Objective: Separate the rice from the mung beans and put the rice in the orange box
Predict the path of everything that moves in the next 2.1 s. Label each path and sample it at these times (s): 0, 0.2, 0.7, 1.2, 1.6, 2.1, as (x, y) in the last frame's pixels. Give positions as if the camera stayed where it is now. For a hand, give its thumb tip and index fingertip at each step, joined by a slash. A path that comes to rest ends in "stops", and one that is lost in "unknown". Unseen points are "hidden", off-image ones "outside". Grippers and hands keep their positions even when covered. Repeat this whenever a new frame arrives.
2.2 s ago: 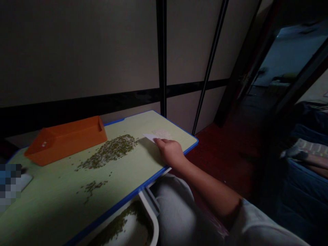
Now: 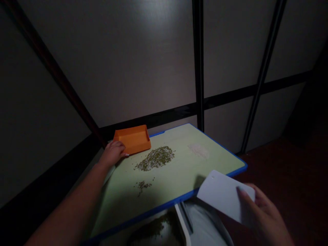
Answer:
orange plastic box: (132, 140) (139, 127) (249, 215) outside outside (242, 225)
white plastic scraper: (227, 197) (238, 185) outside outside outside (283, 208)
left hand: (128, 154)/(125, 150) (134, 152)/(132, 148) outside outside outside/(210, 228) (228, 239)/(210, 210)
right hand: (236, 188)/(236, 190) (248, 172)/(241, 169) outside/(293, 201) outside outside (284, 194)/(277, 194)

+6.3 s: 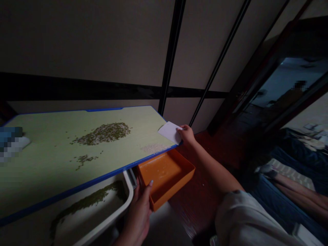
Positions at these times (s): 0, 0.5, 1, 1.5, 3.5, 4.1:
white plastic scraper: (171, 133) (173, 144) (178, 133) (158, 126) (145, 132) (149, 142)
left hand: (152, 180)/(141, 174) (152, 180)/(143, 173) (151, 182)/(143, 174) (150, 182)/(144, 176) stops
right hand: (177, 126)/(178, 125) (177, 137)/(182, 137) (182, 125)/(185, 126) (163, 118)/(163, 118) (145, 125)/(147, 122) (148, 135)/(148, 131)

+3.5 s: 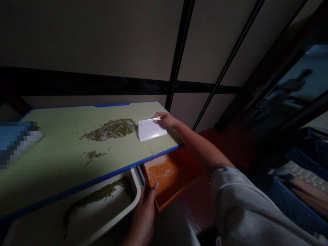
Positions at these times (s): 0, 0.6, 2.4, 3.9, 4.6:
orange plastic box: (170, 178) (170, 178) (182, 185) (125, 108) (161, 126)
white plastic scraper: (152, 129) (156, 140) (189, 141) (200, 146) (177, 144)
small pile of white rice: (159, 167) (159, 167) (171, 171) (113, 104) (156, 123)
left hand: (154, 183)/(153, 177) (154, 182)/(153, 176) (166, 192)/(156, 179) (103, 105)/(102, 103) (151, 120)/(149, 121)
right hand: (152, 121)/(155, 119) (155, 132)/(156, 128) (193, 134)/(194, 129) (202, 134)/(199, 137) (179, 133)/(184, 135)

